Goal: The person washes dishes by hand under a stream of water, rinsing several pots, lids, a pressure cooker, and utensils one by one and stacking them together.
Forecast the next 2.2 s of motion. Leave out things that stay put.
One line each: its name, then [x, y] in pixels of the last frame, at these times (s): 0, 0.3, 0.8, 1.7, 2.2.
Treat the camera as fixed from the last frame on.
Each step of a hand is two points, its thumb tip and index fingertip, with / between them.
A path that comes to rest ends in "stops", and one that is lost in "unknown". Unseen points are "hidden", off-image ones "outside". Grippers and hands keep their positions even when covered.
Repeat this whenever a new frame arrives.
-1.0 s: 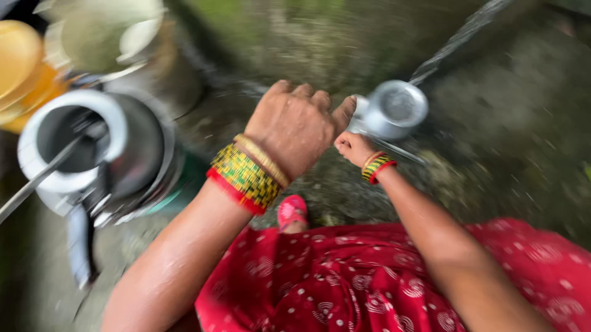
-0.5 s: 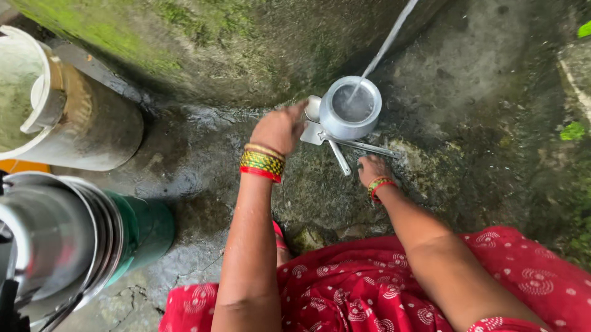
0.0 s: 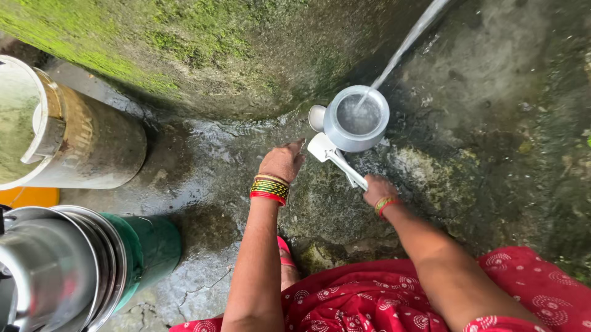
long-handled metal spatula: [344, 166] [336, 165] [344, 152] [352, 113] [351, 113]
left hand: [302, 159]/[303, 139] [303, 151]/[289, 145] [353, 127]/[357, 121] [360, 119]/[353, 115] [360, 110]/[365, 97]
right hand: [369, 192]/[369, 181] [352, 196]/[357, 186] [361, 135]/[364, 115] [371, 94]/[370, 73] [374, 74]/[384, 53]

